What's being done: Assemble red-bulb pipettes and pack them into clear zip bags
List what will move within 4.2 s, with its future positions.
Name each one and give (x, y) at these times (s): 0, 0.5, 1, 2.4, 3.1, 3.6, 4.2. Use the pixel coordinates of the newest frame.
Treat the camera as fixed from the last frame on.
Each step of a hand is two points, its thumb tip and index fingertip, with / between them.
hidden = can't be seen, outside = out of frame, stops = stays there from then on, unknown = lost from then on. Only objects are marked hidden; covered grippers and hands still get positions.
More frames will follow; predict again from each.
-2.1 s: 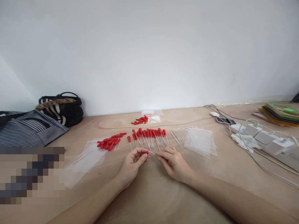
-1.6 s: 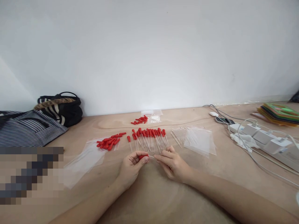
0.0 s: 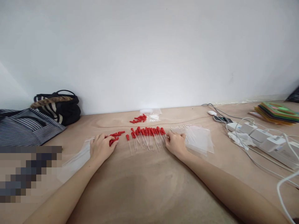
red rubber bulb: hidden (113, 140) (147, 156) (144, 160) (144, 156) (153, 138) (170, 128)
clear glass pipette tube: hidden hidden hidden (156, 159) (156, 155) (163, 142) (175, 134)
left hand: (117, 140)/(114, 140) (118, 138)/(116, 138) (147, 158)/(151, 155) (149, 162)/(150, 159) (149, 160)/(149, 150) (139, 150)/(140, 143) (118, 140)/(114, 138)
right hand: (168, 137)/(167, 138) (174, 134)/(174, 136) (172, 135)/(173, 136) (162, 161)/(153, 160) (159, 155)/(155, 155) (165, 142)/(163, 144) (173, 133)/(173, 134)

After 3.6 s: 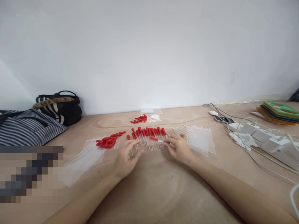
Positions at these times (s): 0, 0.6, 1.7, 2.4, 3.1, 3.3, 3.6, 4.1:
red rubber bulb: (154, 139) (171, 129) stops
clear glass pipette tube: (164, 142) (176, 134) stops
red rubber bulb: hidden hidden (139, 154) (141, 155) (142, 160) (142, 161) (143, 162) (144, 164)
clear glass pipette tube: hidden hidden (170, 134) (153, 155) (154, 159) (154, 160) (154, 160) (156, 162)
left hand: (140, 150)/(141, 144) (119, 140)/(115, 138) (140, 154)/(139, 155) (145, 157)/(146, 157) (147, 162)/(147, 156) (147, 164)/(148, 158) (148, 164)/(149, 159) (150, 168)/(151, 160)
right hand: (166, 143)/(164, 145) (173, 134)/(174, 135) (172, 137)/(171, 138) (162, 159)/(151, 156) (160, 160)/(152, 161) (162, 161)/(153, 162) (160, 161)/(153, 163) (159, 161)/(152, 163)

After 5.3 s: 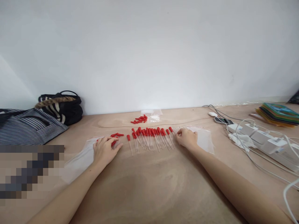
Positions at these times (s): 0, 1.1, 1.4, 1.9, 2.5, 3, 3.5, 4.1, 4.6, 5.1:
red rubber bulb: hidden (113, 140) (137, 153) (143, 160) (141, 154) (144, 153) (144, 155) (144, 159) (144, 163) (143, 159)
clear glass pipette tube: hidden hidden (162, 146) (159, 148) (158, 151) (155, 155) (154, 156) (155, 158) (155, 161) (155, 158)
left hand: (121, 143)/(118, 141) (115, 142)/(111, 144) (135, 152)/(135, 154) (144, 159)/(146, 162) (145, 156)/(144, 153) (147, 157)/(148, 154) (148, 156)/(148, 154) (151, 161)/(151, 158) (151, 163)/(152, 162) (150, 162)/(150, 160)
right hand: (177, 134)/(177, 136) (170, 137)/(172, 142) (165, 148)/(168, 149) (159, 149)/(162, 148) (164, 153)/(157, 152) (158, 156)/(157, 159) (157, 158)/(155, 161) (162, 158)/(154, 160) (160, 160)/(152, 162) (159, 160)/(156, 161)

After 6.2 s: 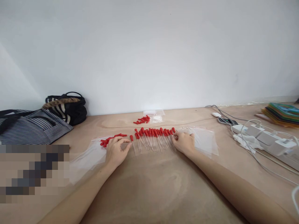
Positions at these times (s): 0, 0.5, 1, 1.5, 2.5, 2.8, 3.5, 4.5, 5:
red rubber bulb: hidden hidden (110, 142) (133, 144) (145, 153) (146, 157) (147, 161) (146, 166) (155, 138)
clear glass pipette tube: hidden hidden hidden (179, 132) (157, 154) (157, 155) (158, 159) (158, 162) (164, 145)
left hand: (129, 143)/(129, 142) (117, 141)/(117, 141) (117, 141)/(114, 139) (134, 146)/(133, 145) (150, 155)/(150, 152) (151, 158)/(151, 155) (151, 162)/(153, 160) (152, 164)/(153, 170) (140, 150)/(140, 144)
right hand: (172, 136)/(173, 138) (181, 134)/(181, 136) (180, 135)/(182, 139) (180, 133)/(180, 136) (160, 157)/(155, 156) (163, 158)/(156, 157) (165, 160)/(156, 160) (161, 161)/(156, 163) (165, 146)/(164, 148)

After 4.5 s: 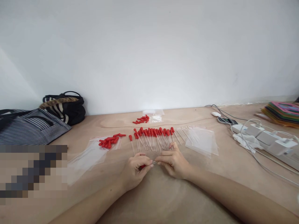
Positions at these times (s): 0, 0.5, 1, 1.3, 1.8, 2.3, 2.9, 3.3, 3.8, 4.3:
red rubber bulb: (145, 166) (154, 138) (168, 133) hidden hidden hidden hidden hidden hidden hidden
clear glass pipette tube: (157, 162) (163, 145) (171, 141) hidden hidden hidden hidden hidden hidden hidden
red rubber bulb: hidden hidden hidden hidden hidden (122, 136) (144, 154) (144, 157) (142, 158) (144, 163)
clear glass pipette tube: hidden hidden hidden hidden hidden (178, 129) (157, 148) (155, 155) (154, 158) (154, 161)
left hand: (151, 164)/(152, 171) (139, 150)/(139, 144) (124, 141)/(124, 142) (122, 140)/(124, 141) (108, 138)/(108, 139) (123, 135)/(124, 134) (147, 158)/(148, 154) (148, 160)/(149, 156) (147, 160)/(148, 155) (148, 164)/(151, 161)
right hand: (160, 161)/(155, 164) (164, 146)/(164, 148) (166, 136)/(166, 134) (173, 133)/(174, 135) (181, 136)/(181, 140) (179, 131)/(180, 136) (164, 153)/(157, 150) (160, 158)/(154, 156) (159, 162)/(153, 163) (164, 163)/(154, 163)

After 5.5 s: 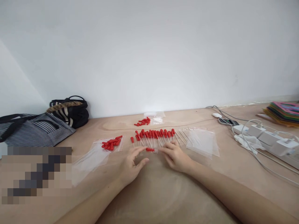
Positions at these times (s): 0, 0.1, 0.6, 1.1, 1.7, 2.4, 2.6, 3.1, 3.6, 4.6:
red rubber bulb: (150, 150) (167, 134) hidden hidden hidden hidden hidden hidden hidden hidden
clear glass pipette tube: (160, 151) (172, 139) hidden hidden hidden hidden hidden hidden hidden hidden
red rubber bulb: hidden hidden hidden hidden (115, 142) (145, 164) (145, 160) (144, 159) (145, 163) (146, 165)
clear glass pipette tube: hidden hidden hidden hidden (172, 140) (162, 159) (161, 156) (156, 160) (156, 163) (157, 164)
left hand: (146, 158)/(147, 149) (138, 151)/(138, 145) (120, 143)/(120, 142) (114, 140)/(114, 140) (119, 141)/(118, 141) (148, 166)/(149, 167) (147, 161)/(147, 163) (149, 160)/(148, 159) (150, 164)/(150, 161) (154, 167)/(153, 160)
right hand: (166, 153)/(158, 149) (173, 144)/(166, 138) (175, 139)/(173, 138) (183, 138)/(183, 141) (173, 142)/(175, 145) (166, 160)/(169, 158) (165, 156)/(167, 157) (161, 161)/(160, 164) (162, 163)/(160, 168) (162, 162)/(160, 165)

